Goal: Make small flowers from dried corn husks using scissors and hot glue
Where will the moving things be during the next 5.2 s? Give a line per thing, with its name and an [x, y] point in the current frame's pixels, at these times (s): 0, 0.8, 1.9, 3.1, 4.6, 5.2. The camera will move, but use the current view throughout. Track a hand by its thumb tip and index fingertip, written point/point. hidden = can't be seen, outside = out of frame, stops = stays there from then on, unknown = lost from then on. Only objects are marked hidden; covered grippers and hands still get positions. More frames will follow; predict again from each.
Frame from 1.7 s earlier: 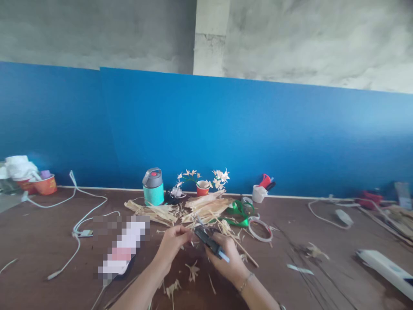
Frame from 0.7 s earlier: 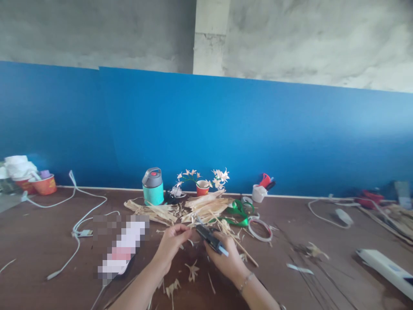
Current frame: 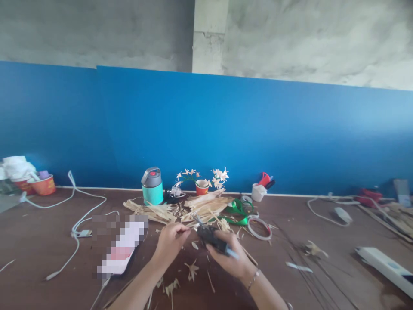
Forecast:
black hot glue gun: [222, 227] [236, 214] [262, 242] stops
small corn husk flower: [190, 226] [189, 220] [181, 213] [186, 216] [192, 225] [194, 225]
small corn husk petal: [195, 245] [195, 245] hidden [192, 237] [197, 226] [197, 226]
left hand: [191, 230]/[190, 234] [186, 222]/[185, 229] [182, 222]/[182, 228] [185, 222]/[184, 228] [193, 228]/[191, 233] [195, 231]/[194, 236]

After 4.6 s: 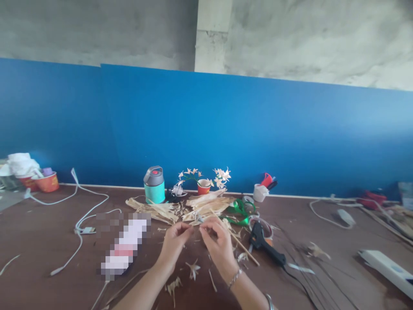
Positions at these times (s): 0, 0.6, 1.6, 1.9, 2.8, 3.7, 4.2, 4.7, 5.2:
small corn husk flower: [194, 224] [196, 225] [197, 225] [197, 225] [196, 223] [195, 220] [184, 211] [190, 215] [192, 216]
left hand: [195, 227]/[193, 232] [197, 230]/[195, 235] [197, 232]/[196, 236] [197, 232]/[196, 237] [195, 228]/[194, 234] [193, 226]/[193, 229] [185, 219]/[185, 226] [191, 224]/[192, 222] [192, 224]/[193, 223]
right hand: [203, 228]/[201, 231] [204, 229]/[202, 231] [204, 229]/[203, 231] [204, 229]/[203, 231] [206, 229]/[205, 223] [200, 227]/[196, 230] [200, 236]/[195, 242] [203, 233]/[200, 238] [204, 231]/[201, 231]

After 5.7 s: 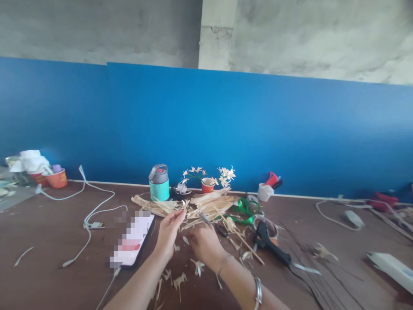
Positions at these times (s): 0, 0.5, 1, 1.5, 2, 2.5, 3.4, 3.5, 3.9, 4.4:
small corn husk flower: [185, 205] [188, 207] [186, 206] [186, 207] [188, 208] [193, 211] stops
left hand: [187, 214]/[186, 212] [188, 215]/[189, 214] [188, 215]/[188, 217] [188, 215]/[188, 217] [189, 215]/[190, 219] [193, 217]/[193, 220] stops
right hand: [192, 240]/[188, 241] [196, 235]/[190, 234] [200, 231]/[194, 232] [193, 234]/[190, 233] [199, 218]/[198, 220] stops

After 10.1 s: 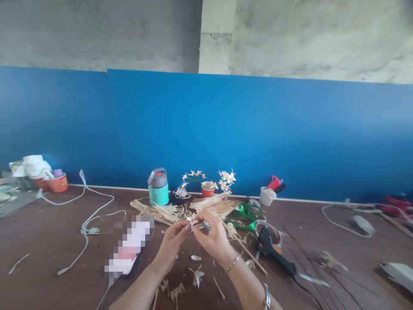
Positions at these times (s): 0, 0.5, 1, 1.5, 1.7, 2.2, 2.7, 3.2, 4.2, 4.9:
black-handled scissors: [208, 227] [208, 227] [208, 227] [208, 227] [208, 227] [208, 227] [208, 227] [208, 227] [213, 234] [197, 248]
small corn husk flower: [192, 220] [192, 216] [193, 216] [194, 217] [194, 217] [193, 216] [183, 213] [187, 221] stops
small corn husk petal: [196, 257] [196, 257] [196, 257] [196, 257] [196, 257] [196, 257] [193, 256] [198, 229] [191, 225] [191, 228]
right hand: [196, 226]/[194, 224] [200, 219]/[197, 216] [195, 223]/[195, 223] [194, 221]/[193, 225] [194, 221]/[193, 226] [193, 221]/[193, 226] [199, 255]/[193, 257] [204, 228]/[205, 232] [223, 243]/[216, 230] [191, 249]/[192, 244]

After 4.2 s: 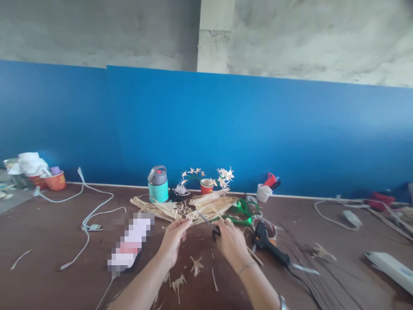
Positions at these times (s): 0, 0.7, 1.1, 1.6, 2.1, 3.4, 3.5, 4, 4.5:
black-handled scissors: [213, 227] [199, 239] [198, 238] [198, 239] [199, 238] [200, 238] stops
right hand: [222, 237]/[215, 226] [191, 242]/[192, 238] [190, 243]/[190, 237] [190, 244]/[190, 238] [189, 244]/[190, 239] [190, 242]/[193, 241] stops

